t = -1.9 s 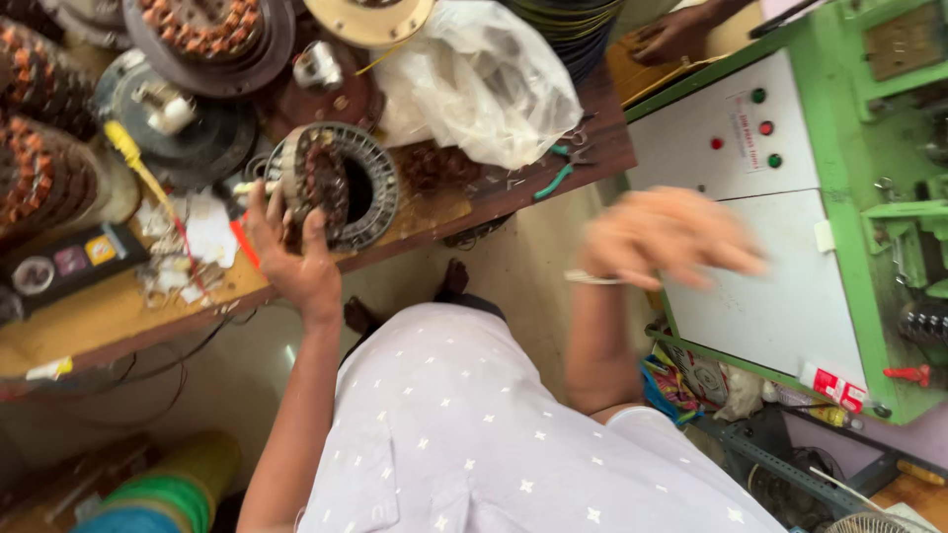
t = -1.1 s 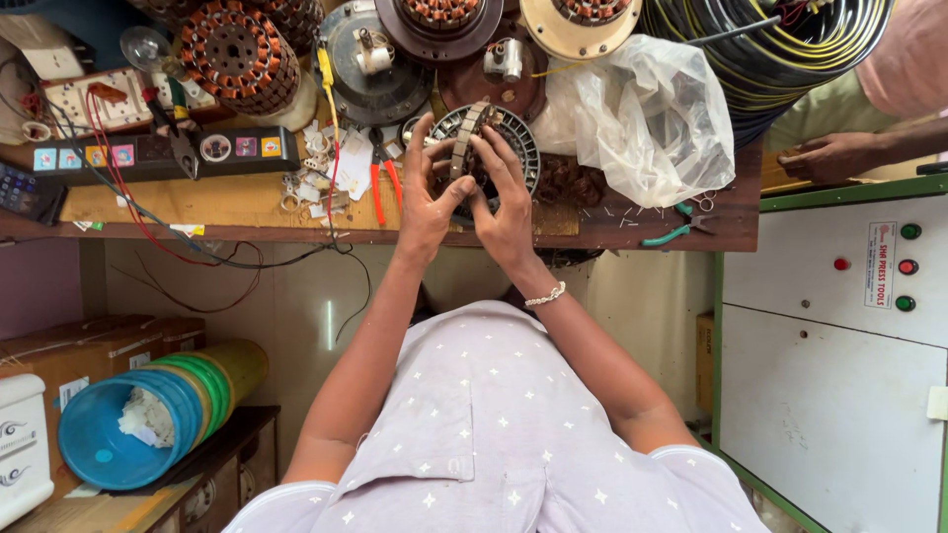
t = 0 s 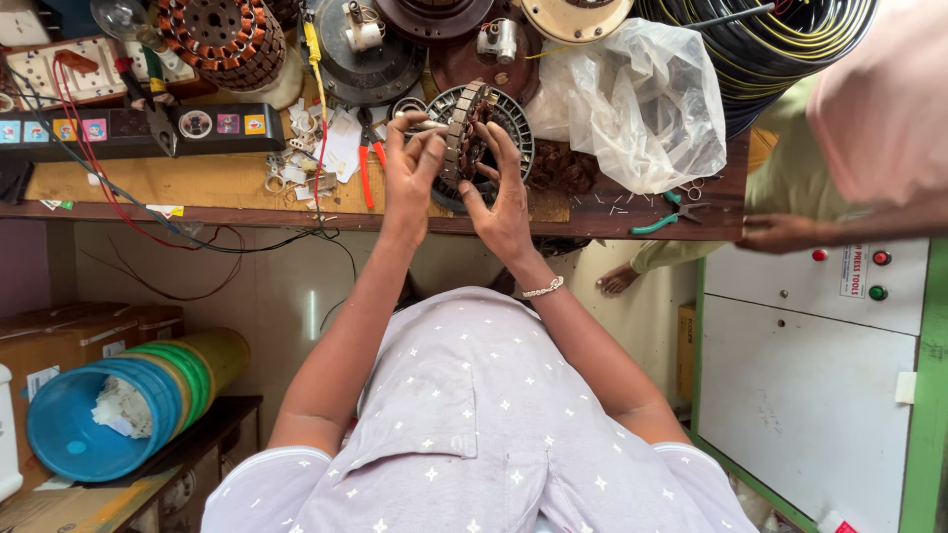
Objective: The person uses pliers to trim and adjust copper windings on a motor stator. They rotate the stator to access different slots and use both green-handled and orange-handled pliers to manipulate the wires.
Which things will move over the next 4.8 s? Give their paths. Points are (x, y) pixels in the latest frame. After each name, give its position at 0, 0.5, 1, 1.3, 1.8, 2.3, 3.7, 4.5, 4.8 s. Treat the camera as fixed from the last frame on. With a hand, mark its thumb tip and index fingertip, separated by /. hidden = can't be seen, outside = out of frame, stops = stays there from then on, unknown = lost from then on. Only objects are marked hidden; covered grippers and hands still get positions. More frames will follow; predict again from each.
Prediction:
left hand: (444, 141)/(433, 121) (444, 119)/(449, 118) (468, 173)/(445, 126) (445, 125)/(400, 75) (459, 165)/(434, 110) (463, 162)/(416, 93) (468, 161)/(440, 104) (463, 172)/(443, 121) (461, 167)/(437, 114)
right hand: (466, 184)/(495, 120) (471, 177)/(468, 123) (485, 177)/(493, 120) (501, 166)/(519, 116) (493, 160)/(484, 137) (468, 153)/(466, 102) (485, 173)/(477, 136) (479, 174)/(475, 134) (486, 167)/(485, 142)

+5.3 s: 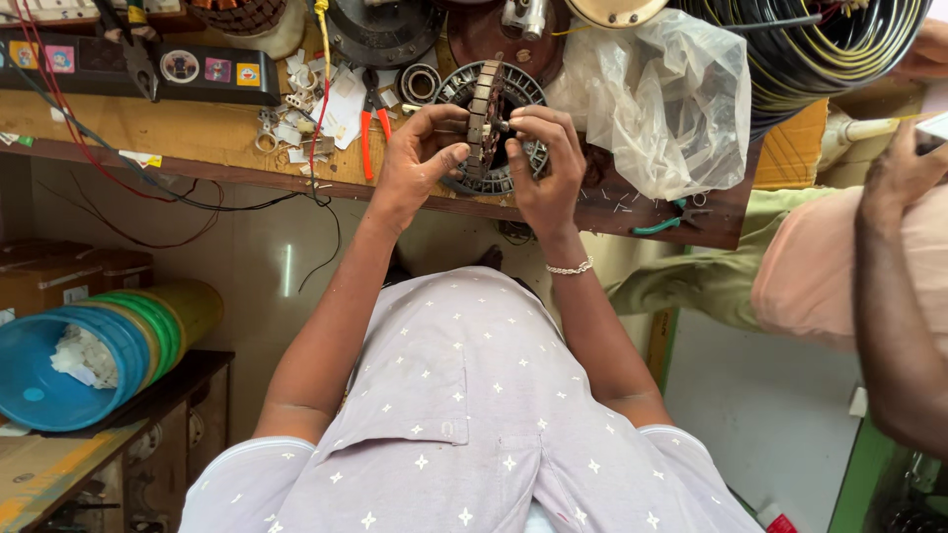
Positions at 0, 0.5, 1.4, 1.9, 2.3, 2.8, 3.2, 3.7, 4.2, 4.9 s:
left hand: (468, 149)/(464, 114) (466, 146)/(463, 115) (487, 162)/(465, 100) (484, 134)/(466, 107) (480, 131)/(467, 98) (489, 144)/(451, 94) (501, 160)/(461, 91) (499, 159)/(460, 98) (501, 164)/(462, 101) (494, 175)/(458, 92)
right hand: (503, 137)/(512, 120) (491, 135)/(494, 119) (512, 115)/(515, 105) (507, 130)/(500, 117) (481, 114)/(483, 97) (502, 112)/(509, 108) (504, 103)/(499, 89) (484, 96)/(486, 86) (500, 101)/(502, 95) (509, 161)/(488, 97)

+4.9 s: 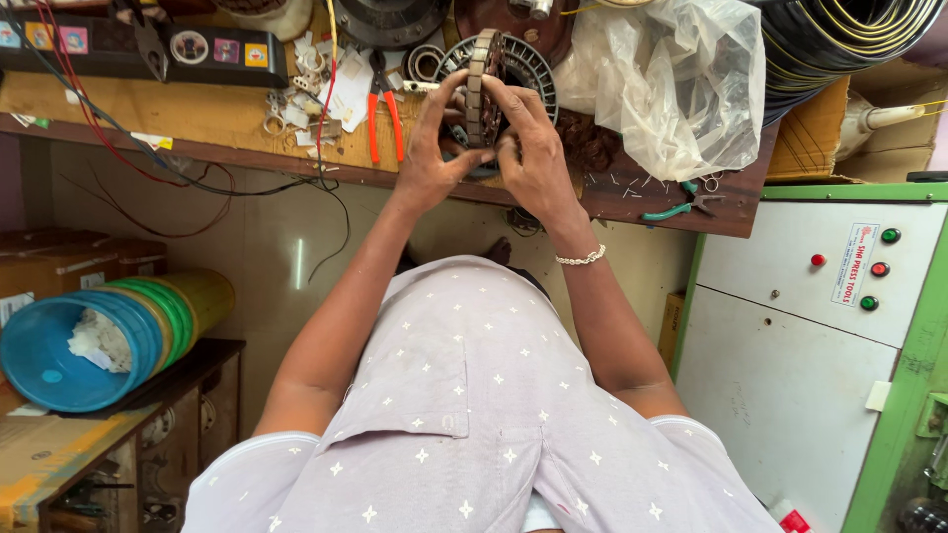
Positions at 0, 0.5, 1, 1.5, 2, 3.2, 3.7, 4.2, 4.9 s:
motor stator with dark copper windings and shaft: (484, 87) (483, 78) (481, 79) (496, 106) (472, 102) stops
orange-handled cutting pliers: (382, 108) (382, 108) (382, 108) (382, 108) (382, 108) (509, 145) (553, 178) (509, 202) (491, 182)
white paper piece: (350, 89) (350, 89) (350, 89) (350, 89) (350, 89) (350, 89) (350, 89) (335, 97) (343, 108)
left hand: (497, 160)/(460, 75) (492, 126)/(454, 61) (424, 83)/(415, 41) (432, 100)/(415, 52) (343, 138)/(336, 127) (485, 207)/(492, 174) (386, 163)/(379, 146) (378, 133)/(363, 96) (484, 49)/(488, 42)
right hand: (512, 145)/(490, 79) (574, 169)/(565, 154) (576, 214)/(570, 200) (641, 238)/(639, 226) (662, 224)/(670, 217) (516, 174)/(501, 163) (571, 210)/(559, 190) (549, 223)/(537, 205) (526, 206)/(506, 197)

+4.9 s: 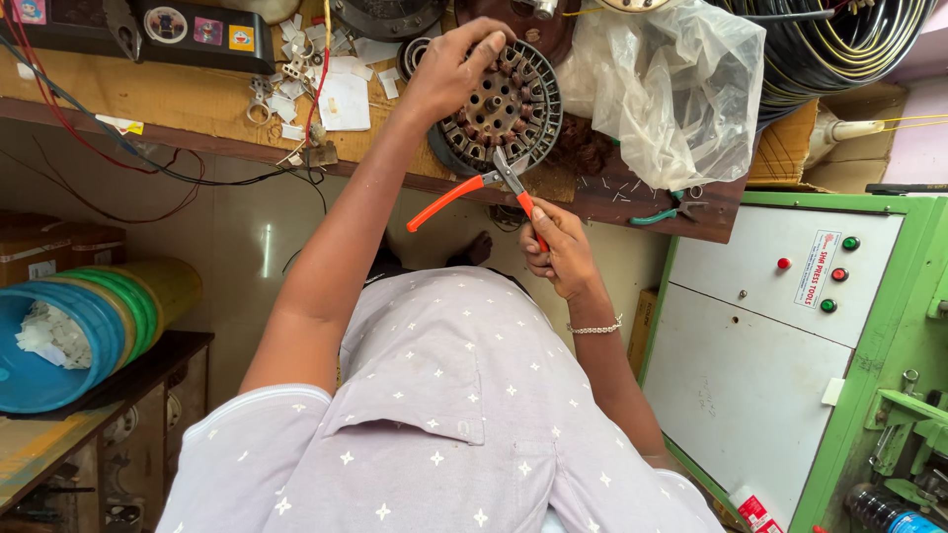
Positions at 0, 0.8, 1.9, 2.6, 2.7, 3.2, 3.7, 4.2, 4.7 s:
orange-handled cutting pliers: (498, 182) (496, 177) (506, 191) (563, 191) (559, 185) (510, 188) (498, 178) (488, 186) (495, 178)
left hand: (503, 44)/(504, 36) (500, 49)/(507, 24) (452, 214)/(452, 208) (525, 201)/(537, 189) (522, 196)/(531, 179) (481, 75)/(473, 54) (499, 71)/(497, 38) (512, 86)/(512, 53) (434, 225)/(426, 222)
right hand: (536, 210)/(515, 199) (523, 200)/(518, 175) (487, 204)/(480, 220) (558, 200)/(544, 199) (564, 205)/(556, 194) (540, 206)/(532, 185) (517, 191)/(538, 161) (511, 199)/(517, 172) (536, 222)/(539, 188)

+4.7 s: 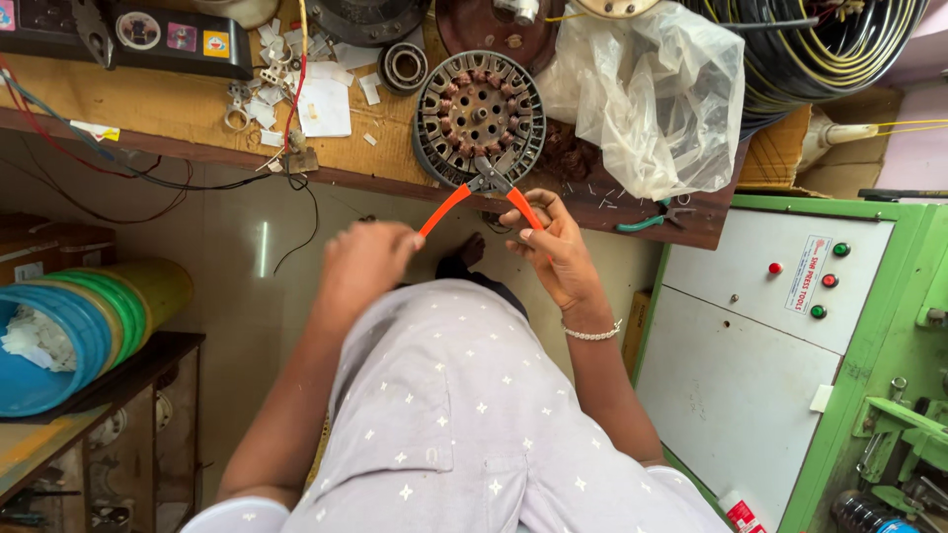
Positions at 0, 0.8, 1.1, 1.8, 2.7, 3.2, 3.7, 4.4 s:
orange-handled cutting pliers: (483, 187) (491, 206) (505, 197) (537, 201) (495, 205) (500, 211) (499, 190) (495, 187)
left hand: (421, 234)/(414, 229) (441, 233)/(442, 221) (441, 235)/(440, 224) (494, 216)/(512, 205) (489, 82)/(482, 53) (503, 91)/(510, 59) (519, 89)/(528, 50) (518, 72)/(527, 56)
right hand: (525, 230)/(528, 196) (495, 219)/(473, 236) (492, 223)/(484, 232) (549, 225)/(538, 216) (528, 221)/(518, 198) (523, 220)/(528, 199) (532, 209)/(529, 180) (552, 199)/(543, 193)

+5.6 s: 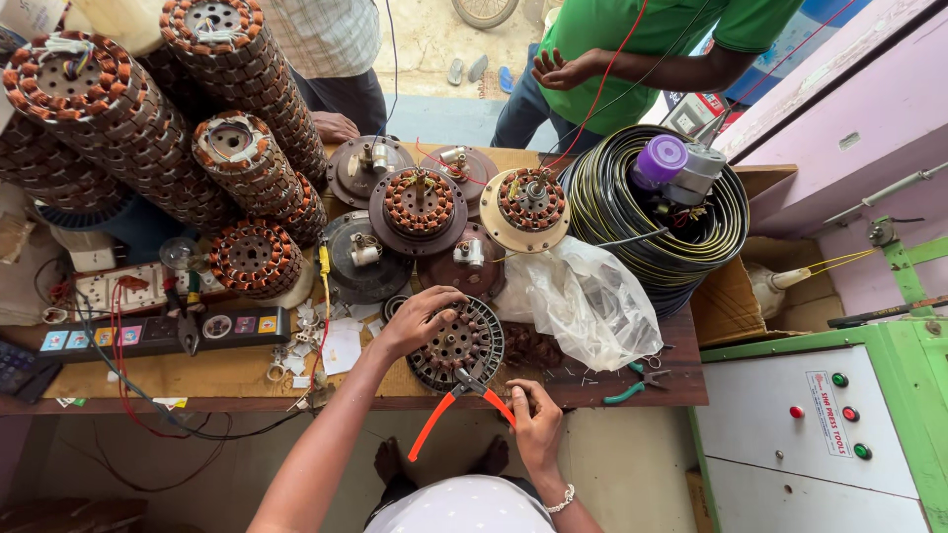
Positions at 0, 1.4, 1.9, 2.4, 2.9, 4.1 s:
orange-handled cutting pliers: (465, 394) (464, 390) (459, 392) (473, 390) (466, 396) (490, 387)
left hand: (456, 313)/(463, 296) (457, 303)/(461, 284) (406, 426)/(400, 428) (472, 450)/(463, 464) (412, 423)/(419, 425) (495, 421)/(507, 422)
right hand: (516, 388)/(509, 385) (500, 397)/(489, 401) (498, 406)/(484, 400) (490, 401)/(459, 416) (474, 408)/(450, 427) (504, 399)/(503, 378)

